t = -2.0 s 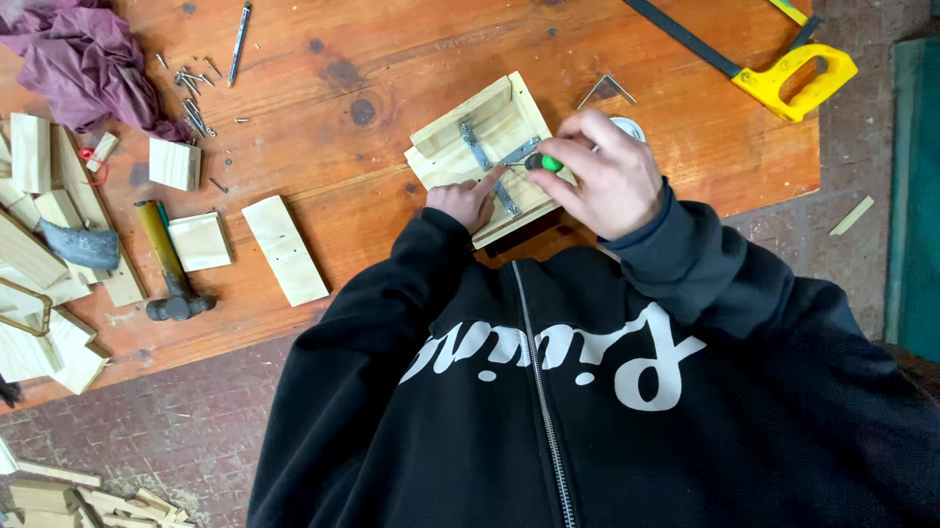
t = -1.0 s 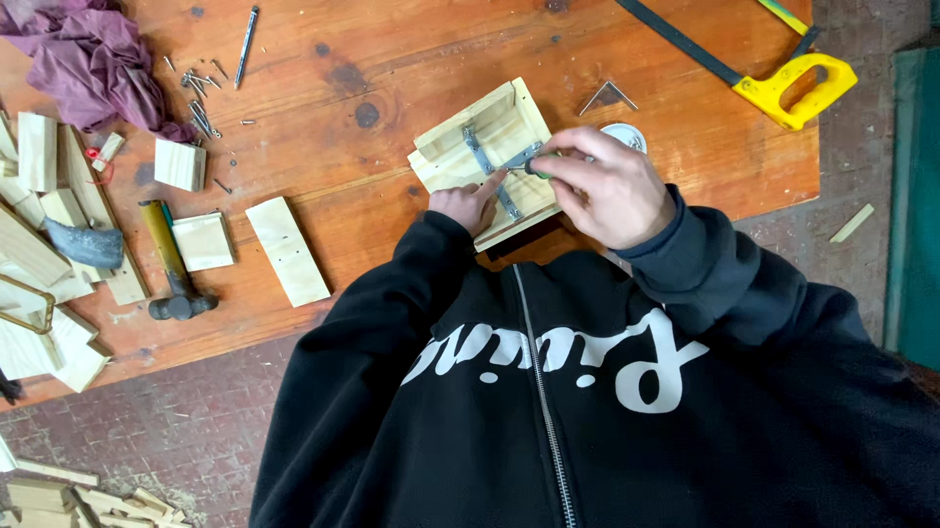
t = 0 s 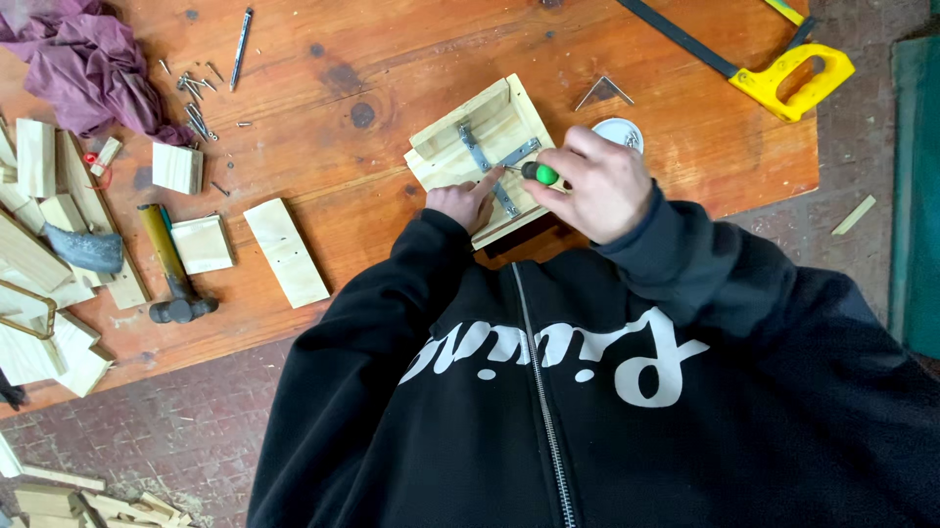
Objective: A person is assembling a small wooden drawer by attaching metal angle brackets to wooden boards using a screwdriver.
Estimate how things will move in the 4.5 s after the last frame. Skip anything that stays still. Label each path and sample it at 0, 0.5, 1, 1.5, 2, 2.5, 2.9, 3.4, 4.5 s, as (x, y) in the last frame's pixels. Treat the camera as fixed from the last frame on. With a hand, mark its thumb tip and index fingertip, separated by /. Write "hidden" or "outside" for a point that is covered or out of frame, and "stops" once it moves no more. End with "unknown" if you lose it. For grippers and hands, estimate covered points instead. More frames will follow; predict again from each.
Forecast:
green and black handled screwdriver: (533, 172) (543, 165) (541, 165) (540, 165) (543, 159) (545, 165) (542, 163) (540, 160) (592, 133)
right hand: (539, 176)/(538, 162) (532, 163)/(547, 155) (528, 169)/(553, 161) (530, 169)/(549, 157) (535, 160)/(557, 151) (545, 173)/(557, 152) (549, 177)/(551, 165) (547, 179)/(542, 165) (608, 176)/(612, 162)

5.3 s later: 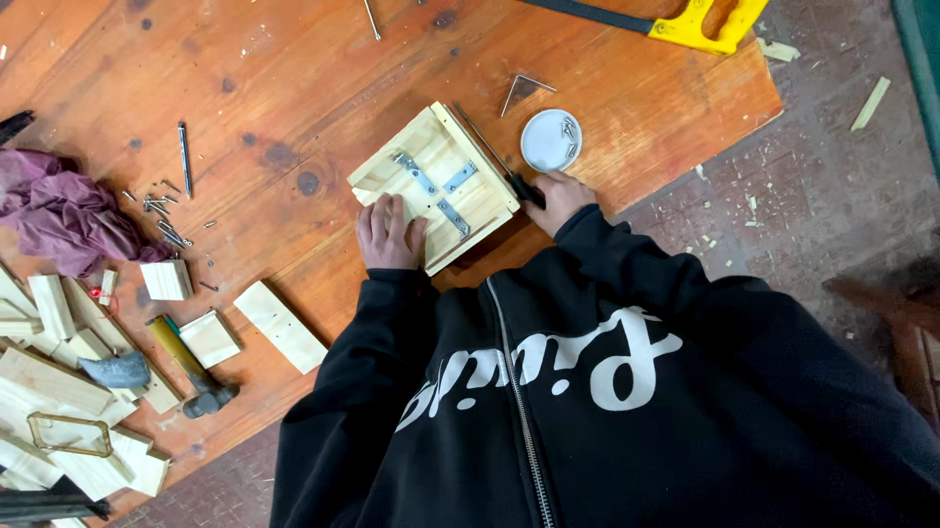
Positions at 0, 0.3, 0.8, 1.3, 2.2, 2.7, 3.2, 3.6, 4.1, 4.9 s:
green and black handled screwdriver: (502, 169) (434, 133) (434, 133) (434, 133) (434, 133) (434, 133) (434, 133) (434, 133) (492, 174) (432, 216)
small metal screw: hidden hidden (536, 133) hidden hidden hidden hidden hidden (462, 180) (462, 180)
left hand: (425, 216)/(397, 197) (421, 213)/(395, 192) (427, 207)/(423, 201) (443, 211)/(442, 189) (442, 214)/(440, 195) (442, 213)/(439, 200) (442, 212)/(440, 195) (442, 211)/(444, 187) (449, 213)/(456, 180) (450, 213)/(456, 183)
right hand: (526, 202)/(535, 185) (565, 133)/(563, 127) (530, 139)/(530, 133) (447, 172)/(456, 180) (453, 184)/(461, 185) (447, 178)/(458, 175) (446, 177)/(456, 174) (445, 160)/(455, 164) (522, 217)/(529, 192) (494, 179)/(491, 153)

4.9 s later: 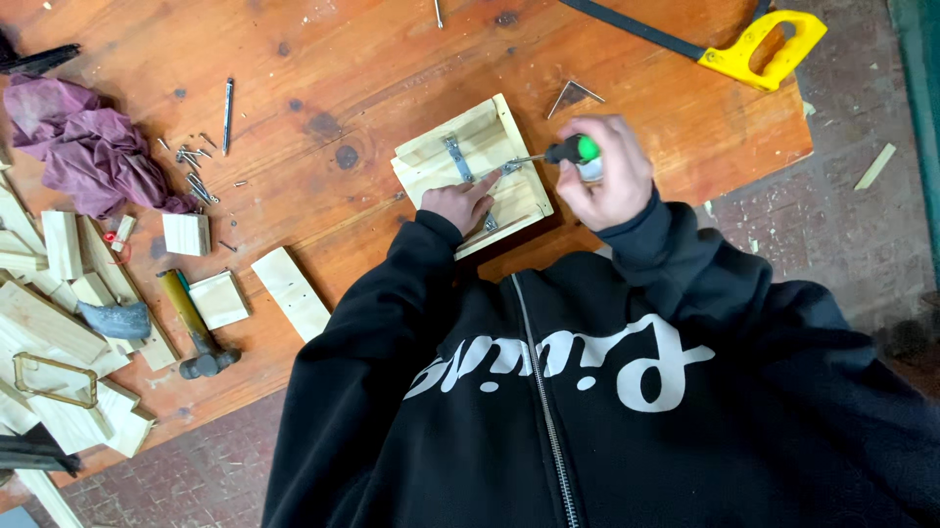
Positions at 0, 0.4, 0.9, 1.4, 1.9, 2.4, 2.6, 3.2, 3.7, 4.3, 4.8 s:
green and black handled screwdriver: (555, 153) (542, 147) (533, 144) (533, 152) (526, 159) (517, 152) (558, 125) (560, 144) (548, 148) (554, 156) (554, 156)
left hand: (489, 199)/(500, 170) (489, 199)/(499, 169) (489, 198)/(500, 169) (489, 199)/(500, 171) (488, 199)/(499, 170) (490, 197)/(500, 168) (489, 195)/(498, 167) (463, 198)/(473, 187) (448, 218)/(442, 192) (449, 214)/(439, 191) (452, 231)/(444, 207)
right hand: (568, 155)/(571, 127) (548, 147)/(543, 122) (535, 148)/(534, 118) (528, 156)/(529, 129) (525, 170)/(514, 144) (512, 167)/(504, 144) (555, 141)/(558, 117) (577, 185)/(583, 176) (560, 196)/(574, 188) (542, 209)/(556, 206) (517, 225)/(518, 209)

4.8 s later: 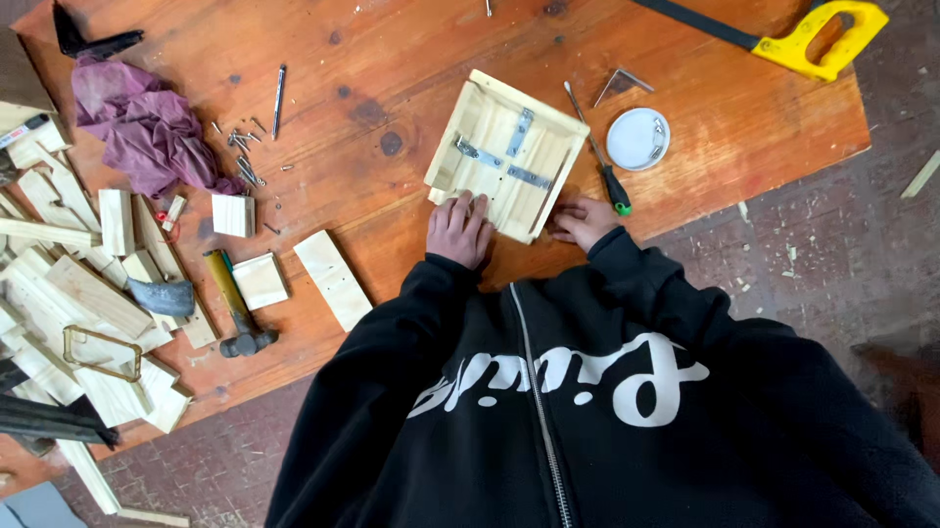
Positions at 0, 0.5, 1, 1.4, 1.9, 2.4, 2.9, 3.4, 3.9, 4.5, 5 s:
small wooden drawer with metal brackets: (505, 155) (495, 155) (493, 145) stops
small metal screw: hidden hidden hidden hidden hidden (650, 141) (629, 161) (601, 188) (562, 220) (546, 196) hidden
left hand: (491, 220)/(483, 196) (485, 229)/(497, 211) (494, 224)/(508, 202) (506, 218)/(514, 198) (635, 206)/(633, 185) (637, 205)/(634, 177) (636, 187)/(628, 165) (601, 195)/(598, 190) (560, 220)/(554, 224) (533, 216)/(518, 206) (538, 218)/(519, 201)
right hand: (554, 219)/(555, 203) (554, 218)/(564, 196) (559, 218)/(568, 198) (633, 178)/(633, 167) (648, 151)/(651, 140) (650, 147)/(654, 139) (636, 160)/(637, 157) (602, 185)/(603, 184) (565, 218)/(563, 217) (545, 198)/(540, 197) (627, 156)/(625, 151)

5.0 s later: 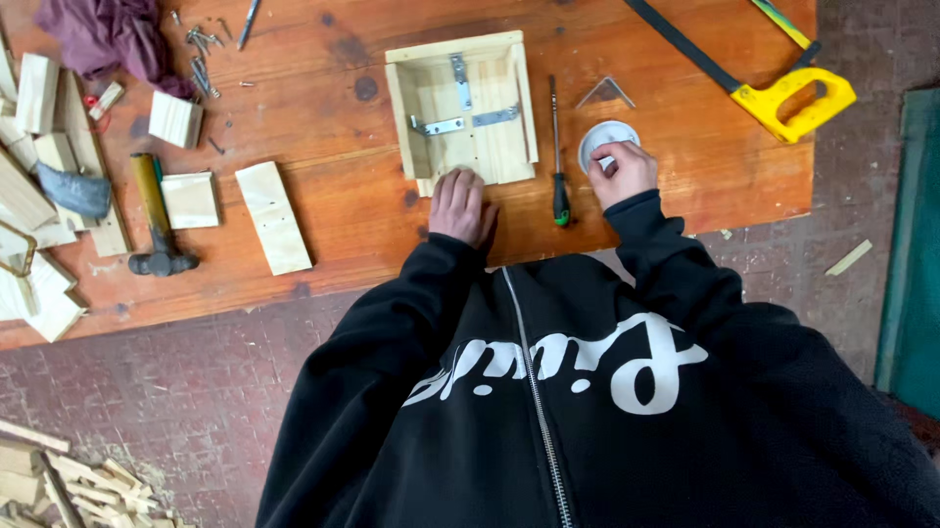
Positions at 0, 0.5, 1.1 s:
left hand: (497, 204)/(482, 182) (503, 195)/(479, 168) (500, 188)/(485, 162)
right hand: (594, 164)/(593, 159) (602, 176)/(600, 171) (584, 212)/(584, 209)

